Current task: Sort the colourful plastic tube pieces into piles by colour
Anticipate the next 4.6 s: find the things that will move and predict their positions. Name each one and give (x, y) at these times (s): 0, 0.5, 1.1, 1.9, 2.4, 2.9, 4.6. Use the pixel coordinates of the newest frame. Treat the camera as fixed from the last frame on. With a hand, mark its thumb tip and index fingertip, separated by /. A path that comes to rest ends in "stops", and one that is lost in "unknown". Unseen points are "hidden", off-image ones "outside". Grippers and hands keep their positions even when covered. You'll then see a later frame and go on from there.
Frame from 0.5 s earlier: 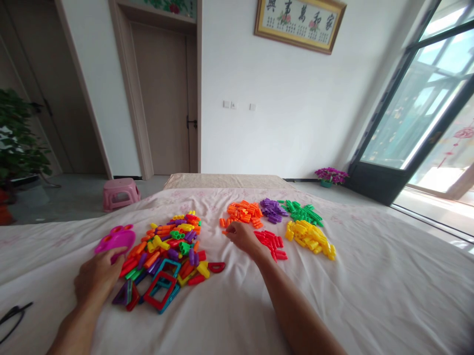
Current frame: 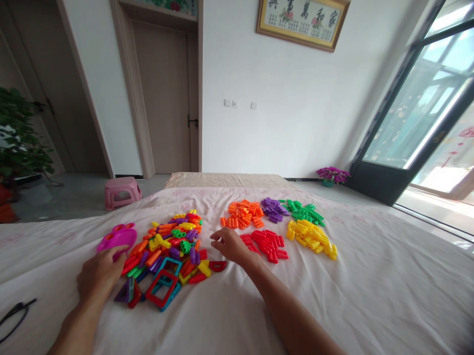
purple tube piece: (194, 256) (194, 256) (194, 256) (202, 248) (261, 208) hidden hidden
right hand: (214, 243)/(211, 238) (210, 251)/(208, 247) (270, 226)/(266, 223) (201, 254)/(199, 251) (261, 209)/(259, 212) (255, 213)/(253, 209) (261, 221)/(257, 223)

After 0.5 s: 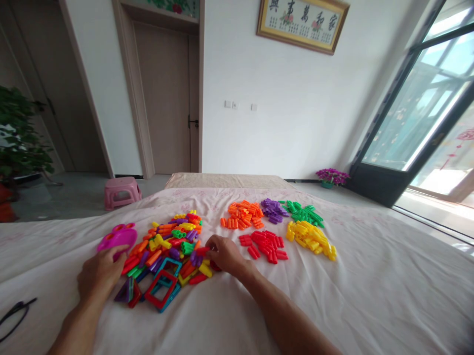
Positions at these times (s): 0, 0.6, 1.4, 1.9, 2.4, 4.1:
purple tube piece: (196, 259) (196, 259) (203, 248) (261, 209) hidden hidden
right hand: (210, 252)/(208, 248) (270, 227)/(266, 224) (201, 255)/(199, 252) (260, 210)/(259, 212) (255, 213)/(253, 210) (261, 222)/(257, 224)

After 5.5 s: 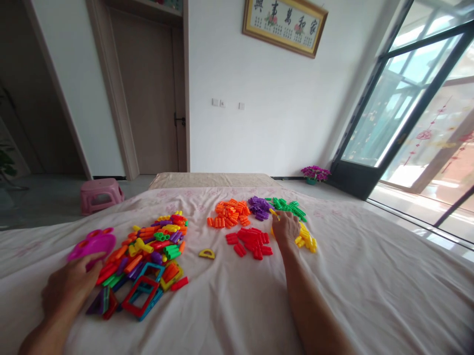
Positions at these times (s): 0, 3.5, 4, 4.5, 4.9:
red square frame tile: (141, 297) (141, 297) (141, 297) (155, 291) (163, 307)
teal square frame tile: (150, 275) (150, 275) (150, 275) (160, 274) (172, 283)
right hand: (276, 215)/(277, 213) (251, 208)/(251, 211) (225, 219)/(221, 213) (203, 233)/(200, 229) (209, 226)/(206, 225)

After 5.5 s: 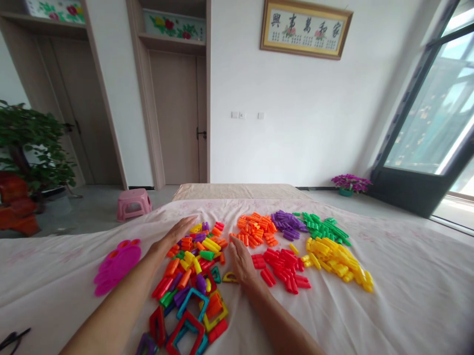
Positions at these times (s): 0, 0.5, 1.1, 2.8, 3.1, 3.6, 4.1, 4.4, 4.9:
yellow half-round tile: (230, 277) (230, 277) (229, 287) hidden hidden (233, 288) stops
yellow tube piece: hidden hidden hidden (217, 287) (219, 287) (212, 258) (228, 256) (225, 264) hidden
left hand: (196, 222)/(199, 220) (223, 237)/(224, 235) (211, 243)/(213, 249) (139, 269)/(144, 263) (143, 271)/(148, 264) (176, 272)/(181, 262) (152, 259)/(159, 255) (139, 258)/(142, 257) (146, 262)/(147, 263)
right hand: (231, 244)/(229, 236) (229, 244)/(225, 238) (225, 248)/(219, 243) (217, 283)/(219, 269) (218, 281)/(218, 268) (221, 254)/(219, 253) (227, 254)/(224, 252) (223, 262)/(219, 258) (304, 233)/(301, 232)

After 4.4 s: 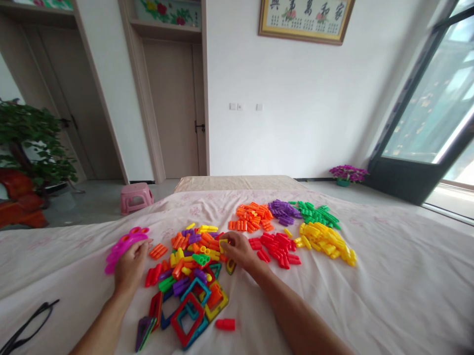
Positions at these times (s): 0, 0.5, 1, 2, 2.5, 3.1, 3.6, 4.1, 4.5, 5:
yellow double tube piece: hidden hidden hidden hidden (270, 216) (295, 242) (320, 269) stops
orange tube piece: hidden (227, 242) (227, 242) (227, 242) (227, 242) (227, 242) (226, 242) (251, 222) hidden hidden
right hand: (222, 244)/(219, 241) (296, 218)/(294, 217) (286, 220)/(284, 217) (216, 260)/(214, 250) (273, 219)/(271, 218) (262, 222)/(257, 218) (227, 244)/(230, 243) (250, 224)/(248, 222) (234, 237)/(228, 228) (226, 246)/(221, 240)

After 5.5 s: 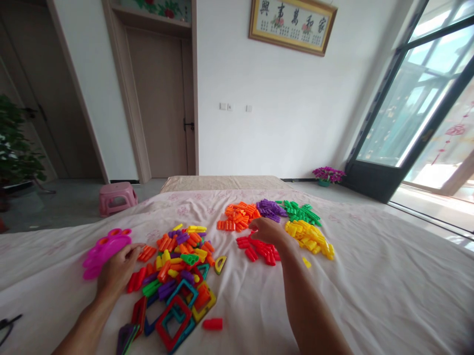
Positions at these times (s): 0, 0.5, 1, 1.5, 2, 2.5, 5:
orange tube piece: (207, 248) (207, 248) (216, 244) (238, 219) hidden hidden hidden
small orange tube piece: (210, 260) (210, 260) (210, 260) (210, 260) (210, 260) (233, 223) hidden
right hand: (256, 235)/(251, 231) (210, 247)/(205, 235) (218, 246)/(215, 240) (236, 227)/(233, 216) (208, 268)/(212, 259) (233, 228)/(231, 228) (271, 225)/(272, 226)

